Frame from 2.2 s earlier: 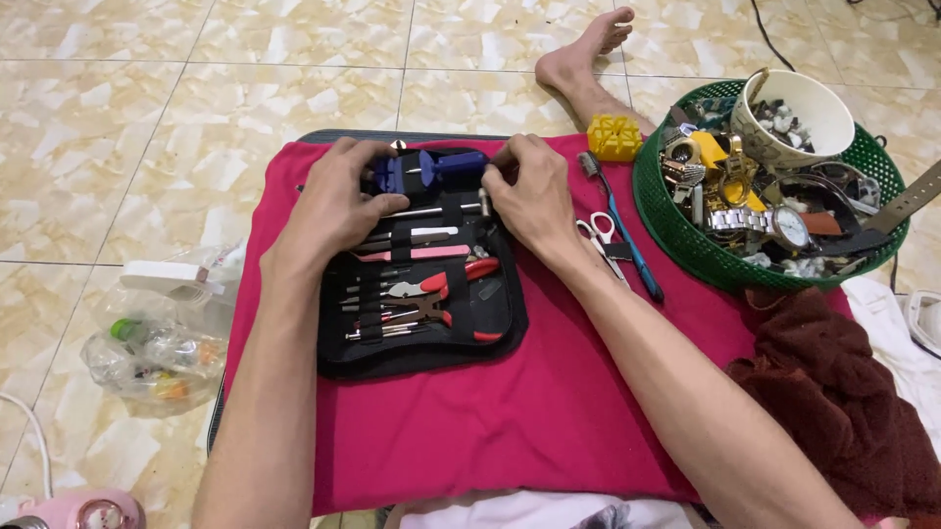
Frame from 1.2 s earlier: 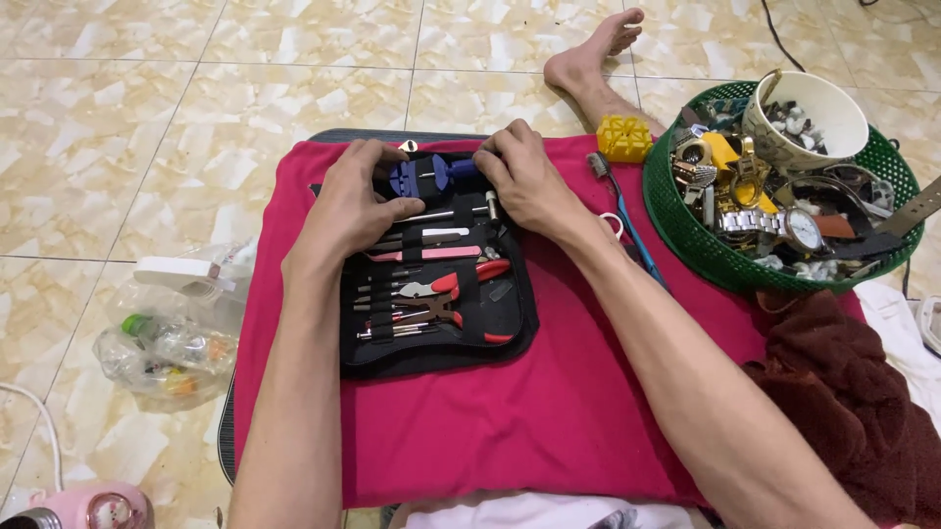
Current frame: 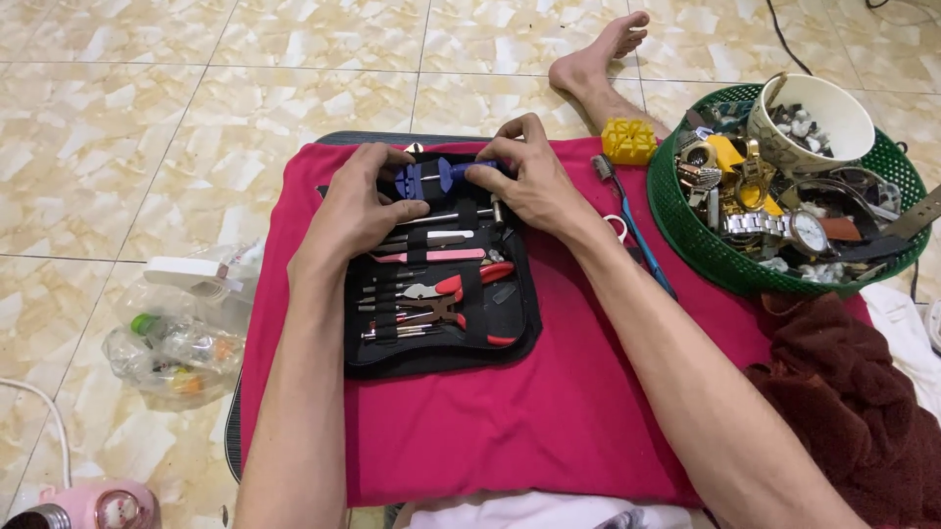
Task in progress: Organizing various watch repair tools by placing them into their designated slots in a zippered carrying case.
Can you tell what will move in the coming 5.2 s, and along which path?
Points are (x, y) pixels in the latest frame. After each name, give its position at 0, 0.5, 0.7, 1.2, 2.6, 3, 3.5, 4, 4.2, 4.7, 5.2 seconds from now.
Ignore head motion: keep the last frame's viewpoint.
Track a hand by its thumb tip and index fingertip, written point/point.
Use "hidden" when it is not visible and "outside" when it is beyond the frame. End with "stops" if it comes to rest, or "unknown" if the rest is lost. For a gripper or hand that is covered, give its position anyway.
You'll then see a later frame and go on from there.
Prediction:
blue link pin remover: (437, 178) (449, 169) stops
yellow watch band holder: (628, 141) (628, 141) (625, 128) hidden (375, 224) (362, 219) (364, 214) (367, 200) (368, 198) (367, 190) (373, 191)
left hand: (421, 210)/(407, 161) (421, 211)/(406, 159) (419, 207)/(410, 151) (354, 196)/(356, 173) (358, 186)/(352, 176) (350, 183)/(348, 173) (342, 183)/(351, 173) (337, 180)/(349, 168) (336, 181)/(347, 169) (342, 182)/(345, 179) (359, 209)/(365, 152)
right hand: (467, 171)/(478, 164) (530, 133)/(538, 114) (601, 147)/(612, 89) (602, 150)/(613, 112) (383, 245)/(366, 216) (377, 226)/(358, 211) (346, 252)/(345, 171) (360, 237)/(366, 176) (361, 234)/(372, 179) (358, 223)/(375, 168) (384, 213)/(383, 173)

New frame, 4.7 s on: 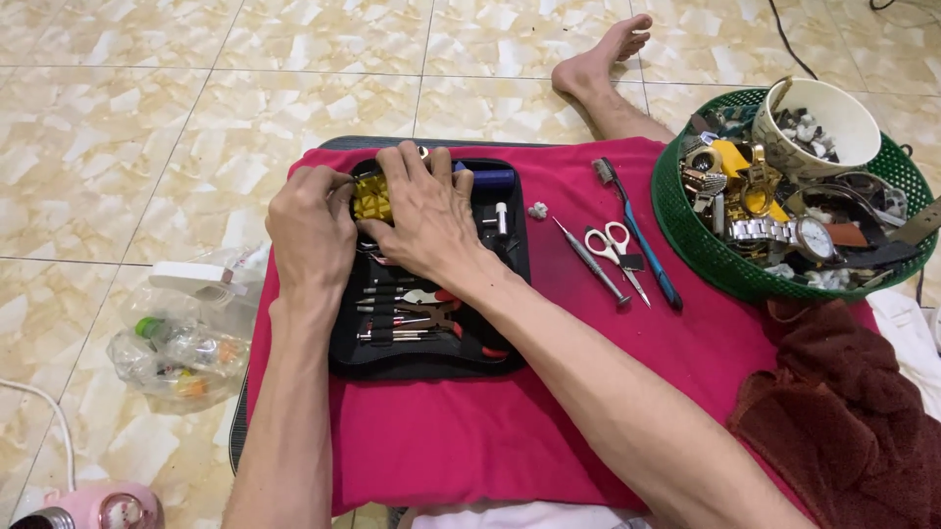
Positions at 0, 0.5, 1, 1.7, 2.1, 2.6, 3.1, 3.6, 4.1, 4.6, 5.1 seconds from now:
yellow watch band holder: (372, 198) (379, 201) (384, 195) (399, 192) stops
flat gold case opener: (423, 151) (423, 151) (423, 151) (423, 151) (426, 152) (412, 138) (520, 120) (483, 219) (433, 265) stops
gray spring bar tool: (593, 263) (593, 263) (593, 263) (593, 263) (593, 263) (593, 263) (593, 263) (593, 263) (593, 263) (593, 263) (562, 223)
left hand: (346, 187)/(349, 184) (363, 214)/(369, 157) (397, 211)/(387, 161) (405, 154)/(400, 154) (422, 157)/(418, 149) (392, 144)/(398, 149) (504, 117)/(510, 111) (481, 213)/(489, 215) (398, 183)/(366, 146) (417, 189)/(364, 125) (403, 178)/(352, 146)
right hand: (362, 228)/(380, 174) (388, 219)/(387, 178) (408, 228)/(388, 170) (509, 198)/(517, 168) (503, 195)/(515, 169) (494, 181)/(511, 158) (483, 161)/(501, 144) (474, 233)/(479, 198) (476, 274)/(479, 246) (483, 294)/(486, 261) (573, 234)/(573, 226)

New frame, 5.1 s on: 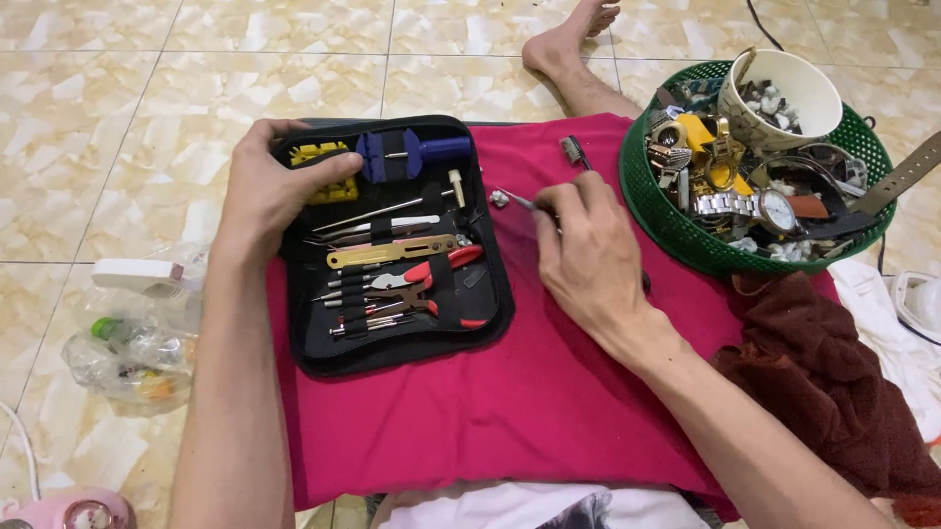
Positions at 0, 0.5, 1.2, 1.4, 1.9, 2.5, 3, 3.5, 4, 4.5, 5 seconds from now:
black zippered tool case: (391, 245) (392, 248) (395, 248) (396, 249) (396, 248) (391, 242) (375, 189) (386, 185) (415, 210) (424, 213) (423, 211)
gray spring bar tool: (529, 204) (397, 230) (393, 233) (393, 233) (393, 233) hidden hidden hidden hidden hidden hidden
small white scissors: (585, 234) (585, 234) (585, 234) (543, 234) (492, 217) (365, 187) (365, 187) (365, 187) hidden hidden hidden
left hand: (364, 162)/(308, 129) (365, 163)/(315, 136) (365, 155)/(313, 136) (364, 156)/(314, 136) (365, 155)/(317, 136) (362, 147)/(318, 120) (326, 108)/(283, 88) (324, 138)/(293, 125) (413, 235)/(382, 129) (432, 267)/(419, 153) (441, 267)/(437, 147)
right hand: (541, 215)/(541, 207) (448, 220)/(441, 199) (571, 230)/(547, 206) (551, 233)/(546, 215) (512, 192)/(498, 194) (400, 287)/(396, 248) (446, 273)/(459, 271) (467, 232)/(476, 230) (476, 224)/(490, 220) (486, 193)/(530, 150) (489, 180)/(509, 153)

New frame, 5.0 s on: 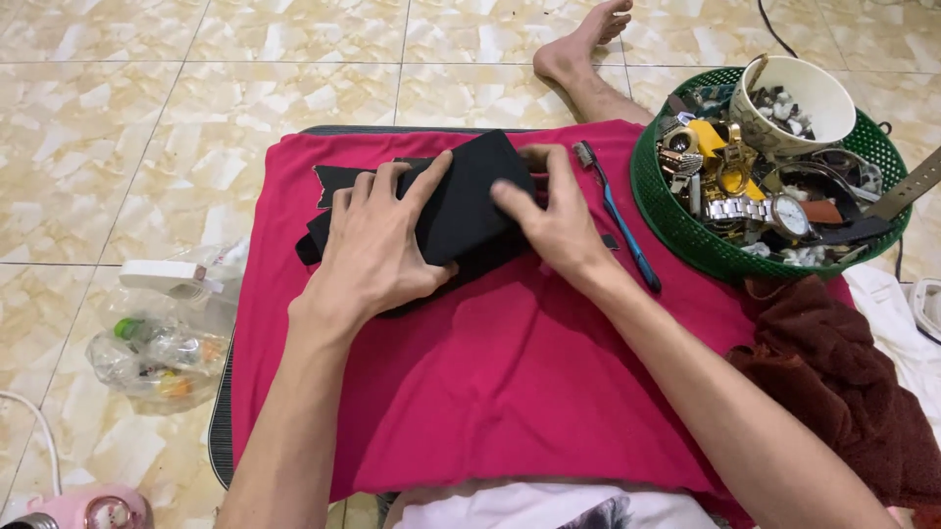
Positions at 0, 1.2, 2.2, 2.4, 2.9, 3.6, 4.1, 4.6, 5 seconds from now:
black zippered tool case: (434, 216) (431, 220) (423, 220) (420, 224) (428, 227) (429, 222) (421, 217) (426, 218) (414, 231)
left hand: (451, 271)/(448, 154) (428, 231)/(434, 159) (416, 228)/(426, 168) (427, 248)/(436, 165) (450, 320)/(448, 166) (457, 308)/(436, 164) (462, 268)/(414, 151) (460, 255)/(419, 154) (492, 204)/(419, 154)
right hand: (498, 186)/(518, 160) (505, 173)/(497, 165) (495, 178)/(491, 164) (497, 171)/(490, 159) (520, 160)/(507, 158) (529, 256)/(524, 244) (512, 218)/(522, 221) (503, 244)/(509, 242) (501, 227)/(513, 228)

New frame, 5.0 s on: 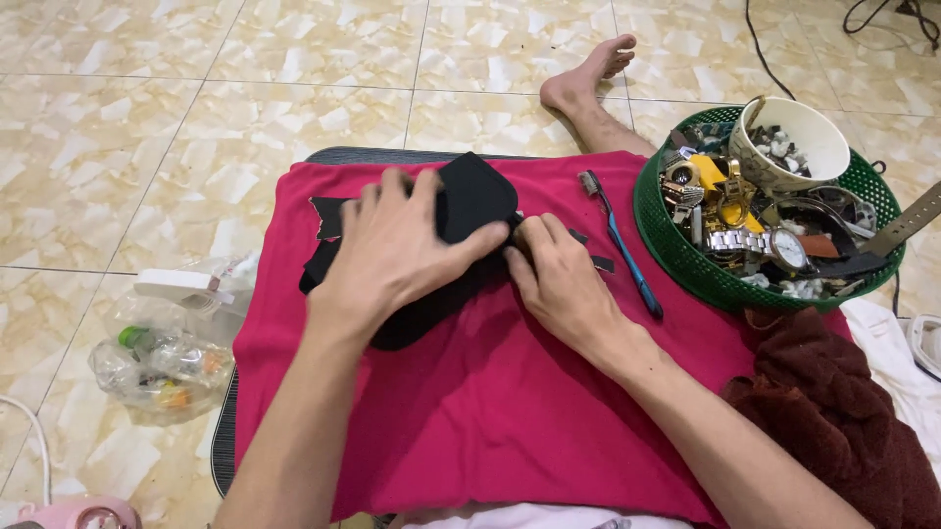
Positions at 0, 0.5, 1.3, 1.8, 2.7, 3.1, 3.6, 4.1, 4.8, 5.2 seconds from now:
black zippered tool case: (426, 250) (426, 249) (423, 262) (423, 266) (421, 267) (422, 268) (423, 269) (422, 270) (440, 264) (422, 242)
left hand: (504, 228)/(434, 177) (521, 215)/(475, 160) (498, 220)/(455, 156) (499, 253)/(461, 172) (495, 273)/(467, 174) (486, 274)/(470, 181) (484, 269)/(471, 180) (499, 241)/(474, 175) (512, 219)/(460, 161) (427, 139)/(334, 144)
right hand: (510, 250)/(521, 252) (514, 255)/(521, 253) (508, 231)/(516, 228) (506, 231)/(514, 235) (504, 248)/(513, 258) (500, 252)/(510, 256) (502, 259)/(512, 262) (504, 259)/(511, 255) (434, 353)/(442, 347) (505, 262)/(506, 268)

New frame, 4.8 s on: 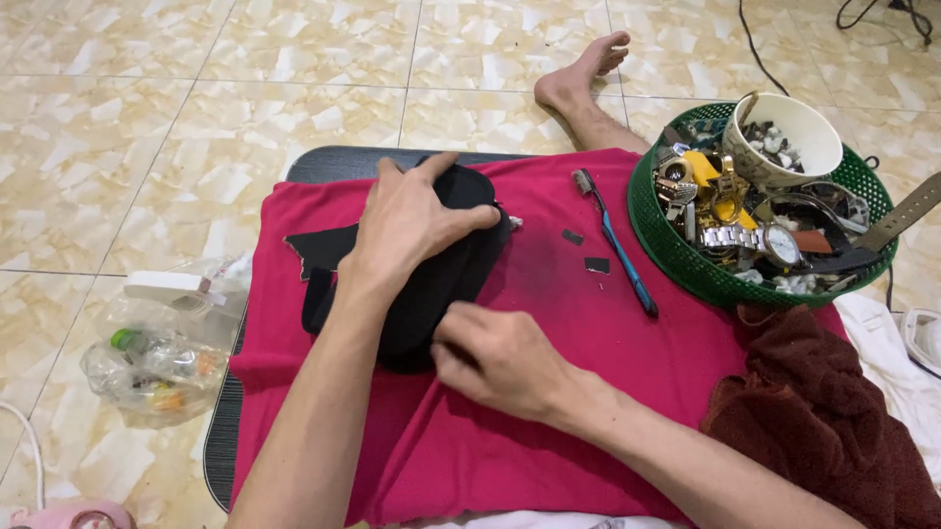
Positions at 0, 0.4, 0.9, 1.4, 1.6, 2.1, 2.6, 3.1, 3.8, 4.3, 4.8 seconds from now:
black zippered tool case: (432, 264) (414, 243) (414, 245) (411, 236) (401, 234) (478, 217) (545, 212) (572, 216) (570, 218) (554, 185) (550, 180)
crimson cloth: (507, 301) (507, 301) (507, 301) (495, 353) (491, 349) (497, 356) (499, 348) (514, 347) stops
left hand: (504, 218)/(452, 161) (418, 138)/(324, 145) (413, 154)/(332, 173) (323, 163)/(334, 158) (306, 170)/(317, 160) (335, 142)/(345, 131) (406, 178)/(389, 149) (461, 228)/(455, 194) (477, 187)/(470, 179) (698, 230)/(687, 225) (652, 212)/(663, 192)
right hand: (427, 353)/(436, 347) (498, 261)/(498, 267) (461, 319)/(478, 325) (447, 258)/(481, 248) (436, 254)/(461, 266) (556, 223)/(561, 250) (610, 240)/(613, 273) (631, 246)/(631, 281) (626, 248)/(626, 285) (613, 251)/(617, 260) (626, 260)/(616, 264)

